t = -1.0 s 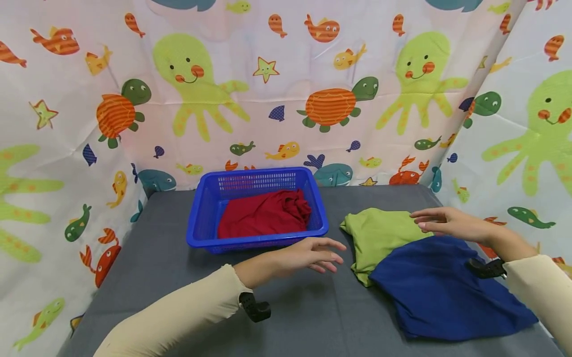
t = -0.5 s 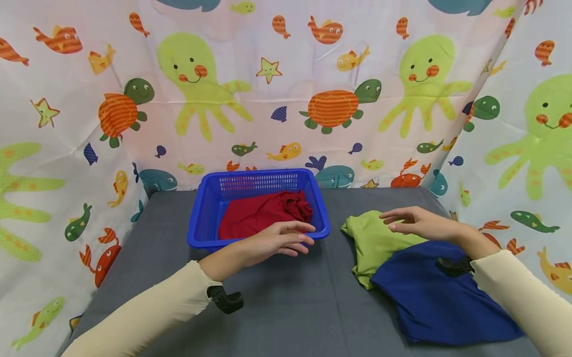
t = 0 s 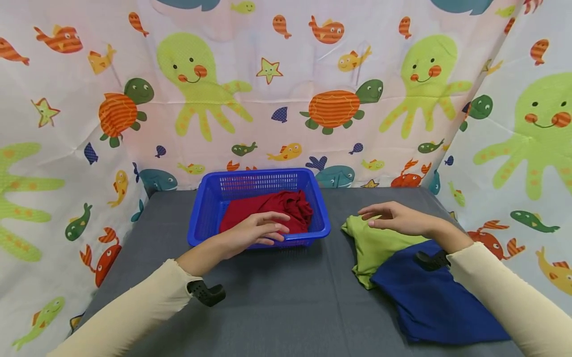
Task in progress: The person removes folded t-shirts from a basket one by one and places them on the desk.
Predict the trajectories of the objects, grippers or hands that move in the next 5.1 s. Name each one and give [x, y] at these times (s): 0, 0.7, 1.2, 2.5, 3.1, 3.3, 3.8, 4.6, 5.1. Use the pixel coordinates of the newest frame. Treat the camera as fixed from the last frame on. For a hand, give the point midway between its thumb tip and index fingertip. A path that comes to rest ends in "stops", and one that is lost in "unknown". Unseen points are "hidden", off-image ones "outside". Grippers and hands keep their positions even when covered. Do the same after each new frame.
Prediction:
folded red t-shirt: [266, 211] [266, 211] [266, 211] [266, 211] [260, 218] stops
left hand: [287, 221] [256, 205] [237, 196] [229, 200] [241, 209] [243, 212] [245, 214] [243, 219] [242, 215]
right hand: [364, 219] [332, 213] [301, 203] [290, 204] [285, 211] [285, 212] [280, 214] [279, 223] [281, 217]

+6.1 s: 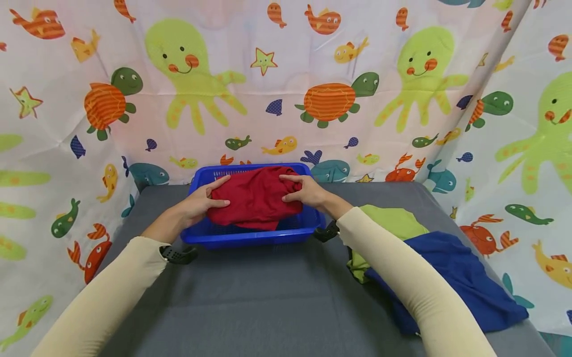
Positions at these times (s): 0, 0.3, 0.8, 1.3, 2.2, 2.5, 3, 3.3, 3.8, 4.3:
folded red t-shirt: [255, 197] [254, 196] [254, 200] [259, 205] [267, 219] [273, 225] [284, 243] [290, 255] [302, 274] [312, 281]
left hand: [234, 189] [234, 187] [232, 188] [234, 194] [236, 207] [239, 212] [250, 230] [255, 242] [267, 267] [279, 276]
right hand: [283, 188] [285, 185] [286, 186] [292, 191] [302, 204] [308, 210] [320, 227] [327, 240] [340, 262] [346, 265]

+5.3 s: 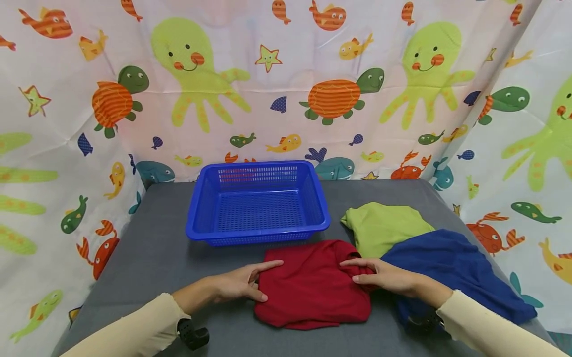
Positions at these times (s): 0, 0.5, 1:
left hand: [280, 278] [278, 270] [267, 270]
right hand: [348, 269] [354, 266] [361, 268]

